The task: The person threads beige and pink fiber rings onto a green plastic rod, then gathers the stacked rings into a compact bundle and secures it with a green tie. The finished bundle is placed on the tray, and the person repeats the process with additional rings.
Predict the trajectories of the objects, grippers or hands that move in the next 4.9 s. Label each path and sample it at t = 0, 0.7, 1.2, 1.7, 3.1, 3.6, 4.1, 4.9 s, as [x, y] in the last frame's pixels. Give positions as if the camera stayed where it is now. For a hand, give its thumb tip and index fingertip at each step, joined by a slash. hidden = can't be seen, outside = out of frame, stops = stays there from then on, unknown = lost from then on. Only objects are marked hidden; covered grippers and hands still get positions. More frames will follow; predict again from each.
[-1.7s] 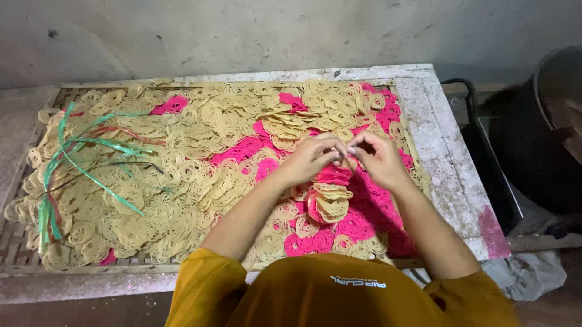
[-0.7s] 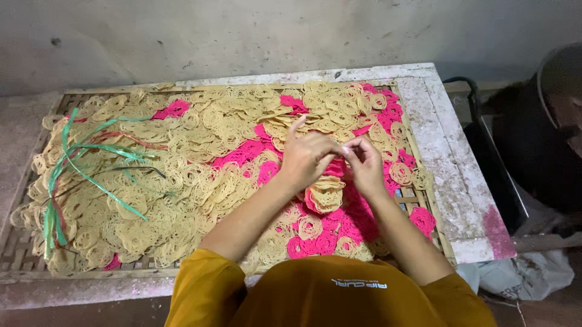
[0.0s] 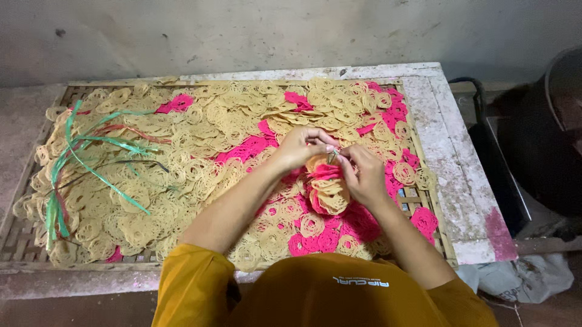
beige and pink ring bundle: [327, 186] [323, 171] [317, 176] [319, 173] [302, 193] [306, 198] [317, 204] [318, 185]
left hand: [333, 149]/[336, 144] [298, 157]/[321, 168] [274, 154]/[300, 157] [283, 156]/[311, 159] [263, 164]/[298, 162] [271, 165]/[307, 160] [304, 185]/[323, 181] [282, 152]/[313, 160]
right hand: [340, 157]/[343, 156] [343, 166]/[340, 161] [353, 177]/[365, 154] [345, 174]/[357, 148] [342, 157]/[336, 146] [348, 160]/[339, 156] [344, 156]/[339, 149] [357, 141]/[362, 123]

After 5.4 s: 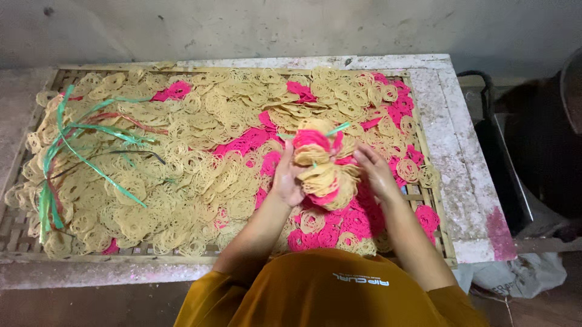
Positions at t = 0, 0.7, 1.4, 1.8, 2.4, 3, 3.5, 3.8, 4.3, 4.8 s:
beige and pink ring bundle: [323, 163] [326, 159] [338, 168] [323, 163] [376, 165] [463, 113] [455, 135] [457, 130] stops
left hand: [286, 142]/[319, 145] [330, 171]/[300, 130] [303, 154]/[299, 130] [269, 146]/[302, 150] [381, 132]/[382, 125] [292, 169]/[300, 163] [279, 178]/[286, 172] [290, 182]/[297, 173] [286, 187]/[292, 178] [284, 184]/[291, 176]
right hand: [355, 152]/[354, 143] [348, 172]/[338, 158] [400, 144]/[344, 142] [386, 141]/[356, 144] [428, 157]/[382, 148] [449, 97]/[465, 102] [463, 163]/[483, 140] [426, 134]/[463, 123] [427, 139]/[459, 121] [417, 141]/[447, 118]

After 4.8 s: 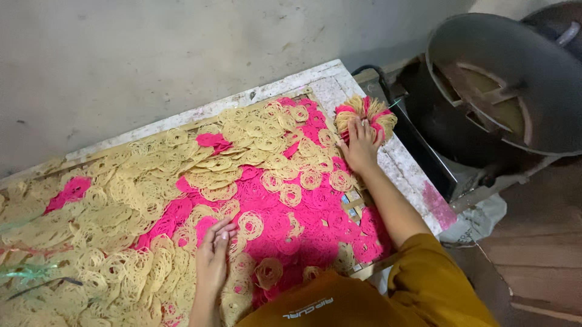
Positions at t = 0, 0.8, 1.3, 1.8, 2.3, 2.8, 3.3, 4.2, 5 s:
beige and pink ring bundle: [365, 120] [363, 119] [361, 115] [363, 115] [363, 114] [352, 112] stops
long green plastic string: outside outside outside outside outside outside outside [135, 255] [345, 227]
left hand: [226, 232]/[230, 220] [213, 245]/[216, 233] [216, 246]/[220, 234] [227, 239]/[230, 227] [213, 261]/[211, 248] [226, 254]/[204, 237] [67, 286]/[57, 275] [218, 254]/[215, 246] [258, 247]/[257, 239]
right hand: [334, 140]/[349, 112] [360, 140]/[360, 120] [343, 132]/[360, 100] [338, 132]/[357, 101] [329, 134]/[353, 104] [267, 221]/[263, 190] [263, 203]/[262, 181] [246, 241]/[232, 218] [449, 157]/[446, 148]

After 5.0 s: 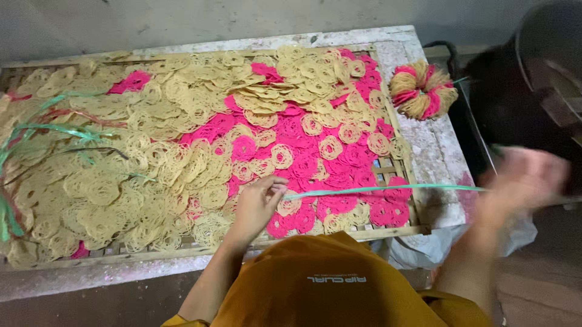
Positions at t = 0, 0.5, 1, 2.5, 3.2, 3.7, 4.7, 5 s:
long green plastic string: [382, 188] [431, 195] [390, 157] [344, 97] [358, 142] [356, 149] [363, 134] [358, 144]
small stack of beige rings: hidden hidden hidden hidden hidden [252, 168] [315, 129] [295, 144]
left hand: [285, 189]/[286, 182] [351, 243]/[375, 220] [334, 221]/[359, 212] [241, 144]/[222, 117] [247, 136]/[235, 115] [256, 169]/[243, 147] [237, 151]/[240, 142] [266, 152]/[270, 146]
right hand: [514, 157]/[513, 147] [410, 134]/[407, 134] [322, 109]/[317, 114] [324, 96]/[318, 92] [313, 161]/[308, 156] [268, 168]/[271, 155] [318, 129]/[324, 129] [303, 138]/[301, 134]

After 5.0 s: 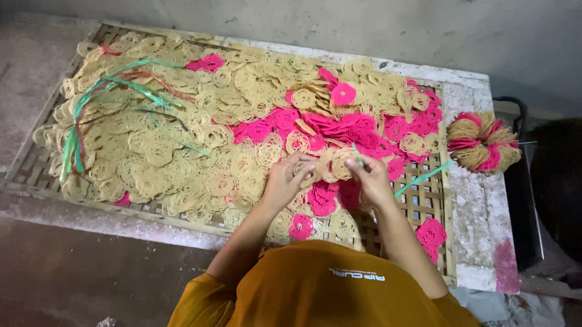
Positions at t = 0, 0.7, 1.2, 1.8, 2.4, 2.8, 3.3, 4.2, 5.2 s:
long green plastic string: [409, 185] [400, 195] [405, 207] [414, 223] [417, 212] [420, 202] [417, 201] [411, 212] [411, 194]
small stack of beige rings: [340, 164] [332, 175] [327, 172] [357, 206] [363, 212] [357, 228] [355, 221] [344, 220] [347, 216]
left hand: [312, 166]/[318, 162] [320, 171]/[329, 162] [323, 174]/[324, 161] [350, 207]/[356, 201] [365, 213]/[370, 202] [337, 249]/[345, 243] [328, 238]/[334, 229] [337, 209]/[345, 204] [293, 147]/[287, 135]
right hand: [350, 162]/[348, 157] [344, 170]/[347, 171] [350, 184]/[346, 189] [358, 209]/[355, 210] [375, 213]/[373, 206] [400, 213]/[398, 192] [394, 205]/[397, 199] [348, 209]/[351, 198] [354, 203]/[350, 202]

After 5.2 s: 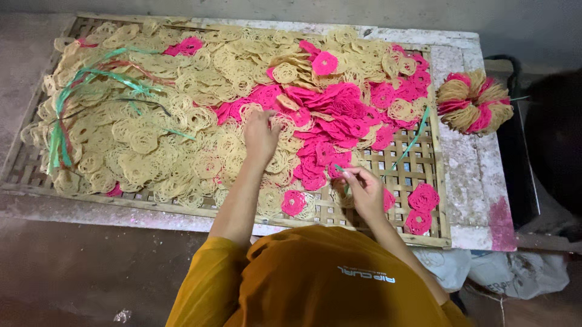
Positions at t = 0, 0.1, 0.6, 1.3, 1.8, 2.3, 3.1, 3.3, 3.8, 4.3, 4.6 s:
long green plastic string: [402, 159] [403, 159] [402, 161] [398, 160] [389, 164] [390, 164] [396, 159] stops
small stack of beige rings: [341, 189] [340, 191] [334, 198] [350, 193] [334, 190] [331, 195] [345, 194] [335, 190] [332, 190] stops
beige fiber ring: [280, 127] [287, 133] [331, 167] [356, 176] hidden hidden hidden hidden hidden hidden hidden
beige fiber ring: hidden hidden hidden hidden [275, 152] [327, 168] [349, 181] hidden hidden hidden hidden
beige fiber ring: hidden hidden hidden hidden hidden hidden hidden hidden [298, 155] [328, 168] [335, 173]
left hand: [280, 124]/[273, 112] [286, 128]/[287, 123] [325, 167]/[326, 160] [358, 171]/[363, 161] [277, 161]/[273, 149] [320, 173]/[329, 165] [345, 179]/[346, 174] [333, 169]/[333, 157] [293, 156]/[292, 147] [319, 171]/[328, 162] [325, 177]/[330, 169]
right hand: [346, 175]/[342, 174] [342, 172]/[338, 171] [335, 175]/[339, 176] [362, 179]/[364, 165] [338, 179]/[336, 174] [331, 176]/[335, 173] [355, 187]/[354, 174] [347, 176]/[344, 172] [333, 178]/[333, 175] [330, 179]/[334, 180] [333, 177]/[340, 170]

